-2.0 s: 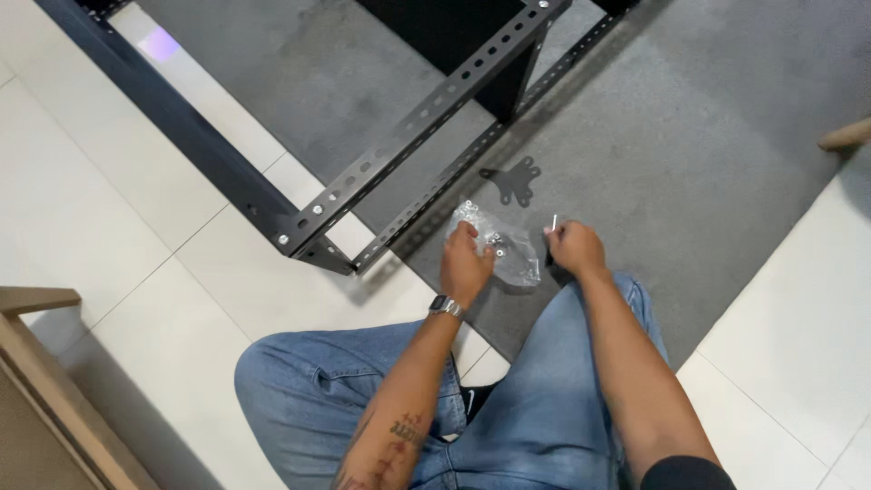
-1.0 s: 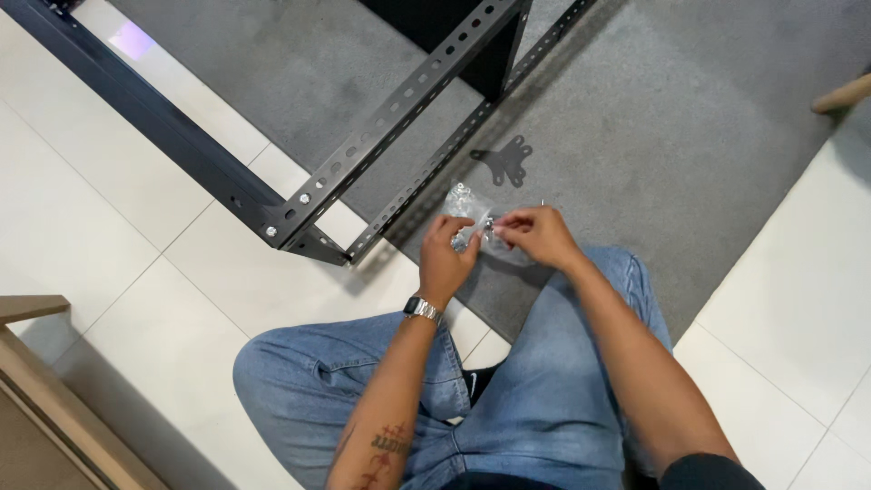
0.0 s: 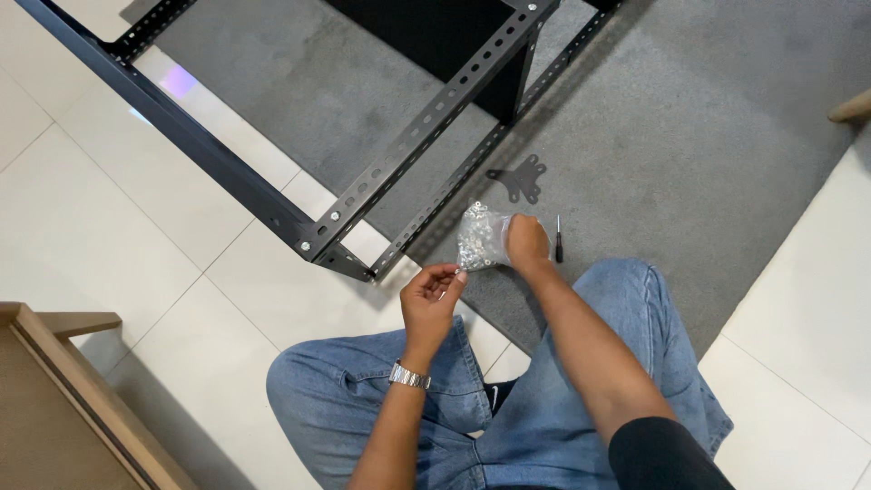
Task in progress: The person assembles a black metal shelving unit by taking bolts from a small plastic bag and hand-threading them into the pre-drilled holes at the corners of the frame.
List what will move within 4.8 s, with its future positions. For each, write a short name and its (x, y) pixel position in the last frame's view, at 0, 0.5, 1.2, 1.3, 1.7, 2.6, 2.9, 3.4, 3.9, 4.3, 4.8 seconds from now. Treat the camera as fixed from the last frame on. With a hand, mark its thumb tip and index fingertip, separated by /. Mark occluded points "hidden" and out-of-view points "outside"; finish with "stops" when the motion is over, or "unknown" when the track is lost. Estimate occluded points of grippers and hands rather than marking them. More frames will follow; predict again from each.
clear plastic bag of bolts and nuts: (490, 238) (489, 256) stops
small silver bolt: hidden (527, 236) (285, 207) (286, 205) (303, 186) (287, 209) (293, 223) (314, 199) (294, 220) (291, 230) (273, 233)
small silver nut: (460, 272) (480, 270) (284, 277) (270, 273) (255, 160) hidden hidden hidden hidden hidden hidden
left hand: (465, 276)/(457, 265) (481, 275)/(474, 264) (286, 282)/(283, 272) (272, 279)/(270, 270) (258, 163)/(257, 159) (299, 174)/(301, 175) (302, 172)/(306, 170) (289, 145)/(293, 131) (293, 149)/(297, 135) (305, 154)/(304, 129) (309, 160)/(304, 138)
right hand: (518, 228)/(515, 233) (535, 234)/(525, 228) (299, 204)/(296, 198) (299, 200)/(298, 196) (311, 179)/(319, 187) (306, 208)/(309, 210) (311, 224)/(311, 221) (337, 191)/(338, 192) (318, 212)/(317, 213) (316, 217)/(313, 218) (299, 221)/(295, 225)

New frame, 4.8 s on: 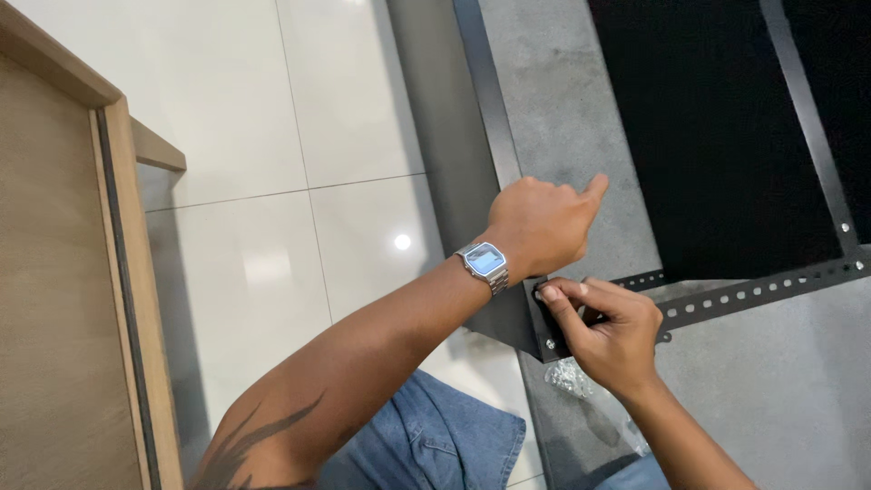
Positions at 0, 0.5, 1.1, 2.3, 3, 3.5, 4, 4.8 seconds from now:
left hand: (581, 220)/(590, 194) (581, 223)/(590, 192) (587, 229)/(582, 220) (536, 273)/(497, 261) (520, 297)/(505, 277) (525, 299)/(514, 281) (520, 298)/(510, 265) (536, 298)/(533, 251)
right hand: (550, 287)/(545, 289) (546, 289)/(557, 282) (557, 274)/(545, 285) (556, 300)/(547, 302) (557, 297)/(562, 289) (468, 284)/(467, 266) (463, 279)/(457, 267) (480, 272)/(473, 264)

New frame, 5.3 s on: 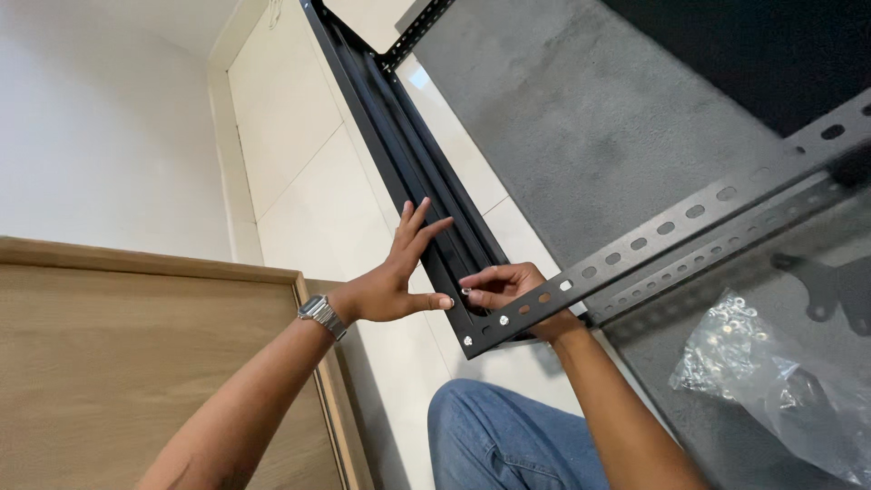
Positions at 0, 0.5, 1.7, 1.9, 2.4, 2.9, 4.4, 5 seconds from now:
left hand: (456, 304)/(452, 222) (455, 305)/(451, 217) (460, 304)/(453, 207) (459, 302)/(451, 205) stops

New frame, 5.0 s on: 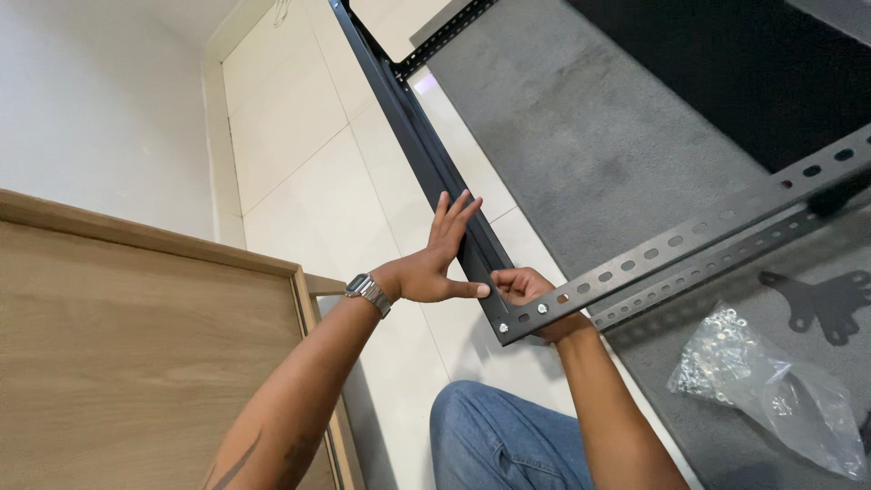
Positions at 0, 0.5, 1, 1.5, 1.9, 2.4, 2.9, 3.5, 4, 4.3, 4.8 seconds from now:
small black-handled screwdriver: hidden (862, 416) (862, 416) (862, 416) (862, 416) (862, 416) (862, 416) (867, 421) (847, 432) outside (399, 326)
left hand: (493, 294)/(483, 200) (493, 295)/(483, 200) (494, 295)/(483, 199) (494, 300)/(483, 203) (500, 292)/(488, 198) (499, 292)/(492, 200) (511, 271)/(490, 278) (438, 304)/(454, 312) (592, 406)/(599, 409) (730, 455)/(741, 405) (439, 288)/(447, 279)
right hand: (489, 294)/(480, 294) (488, 288)/(475, 296) (497, 294)/(488, 288) (507, 297)/(494, 291) (506, 288)/(498, 285) (506, 292)/(501, 287) (808, 382)/outside outside (860, 372)/(869, 357) (734, 418)/(748, 394) (545, 288)/(542, 276)

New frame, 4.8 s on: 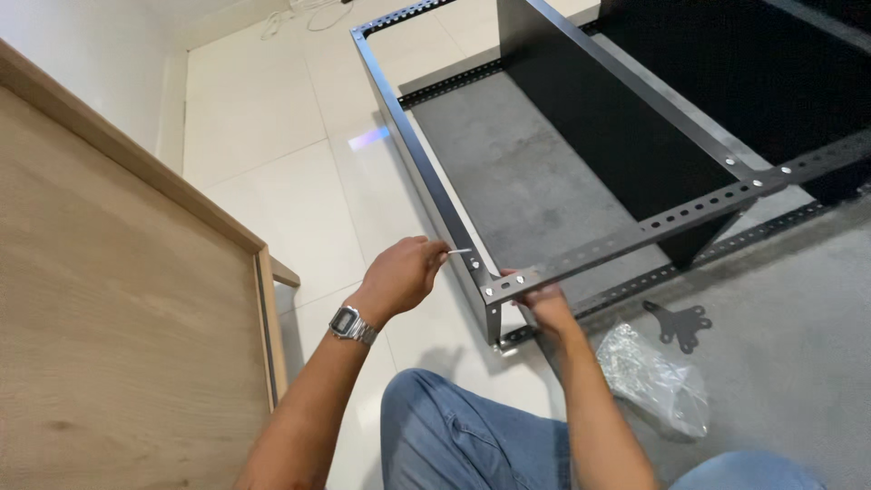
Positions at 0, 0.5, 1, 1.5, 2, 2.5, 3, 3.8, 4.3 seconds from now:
small black-handled screwdriver: (444, 255) (459, 244) (469, 246) hidden hidden hidden hidden hidden hidden
left hand: (444, 257)/(446, 255) (454, 255)/(442, 260) (451, 255)/(442, 260) (462, 259)/(456, 263) (461, 264)/(454, 265) (449, 265)/(442, 269) (449, 260)/(440, 270) (461, 270)/(437, 270) (451, 263)/(445, 268)
right hand: (503, 291)/(499, 283) (471, 271)/(464, 270) (470, 271)/(458, 270) (462, 275)/(462, 279) (461, 274)/(455, 276) (457, 277)/(450, 276) (455, 277)/(450, 276) (457, 277)/(457, 275) (460, 273)/(459, 271)

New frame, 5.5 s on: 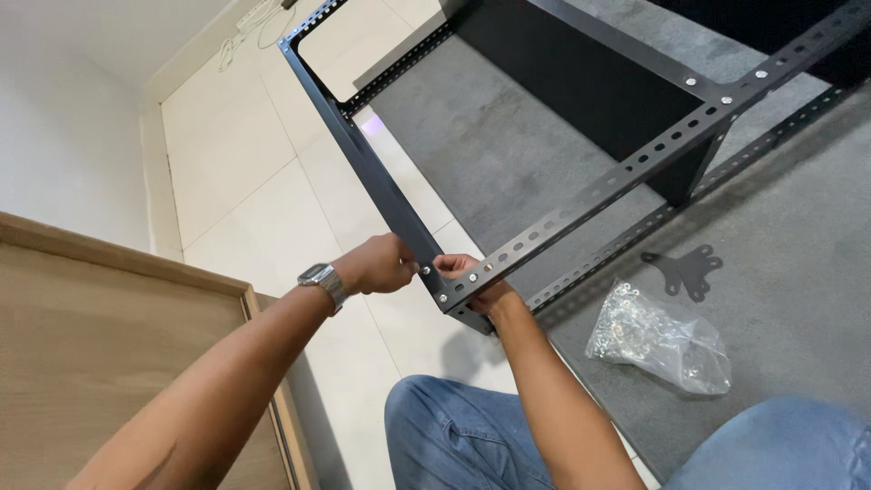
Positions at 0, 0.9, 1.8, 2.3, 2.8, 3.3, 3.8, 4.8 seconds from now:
small black-handled screwdriver: (407, 264) (417, 268) (420, 272) (663, 365) (808, 311) (804, 303) stops
black three-armed corner bracket: (685, 269) (685, 269) (685, 269) (685, 269) (685, 269) (693, 265) (538, 330) (474, 288)
left hand: (412, 266)/(412, 276) (409, 277)/(407, 280) (414, 275)/(396, 285) (642, 369)/(665, 343) (658, 395)/(664, 386) (614, 402)/(620, 400) (530, 366)/(535, 359) (498, 276)/(476, 269)
right hand: (431, 272)/(430, 272) (426, 278)/(425, 275) (431, 273)/(431, 274) (648, 334)/(629, 339) (774, 319)/(818, 310) (716, 273)/(728, 286) (566, 308)/(568, 306) (501, 283)/(497, 270)

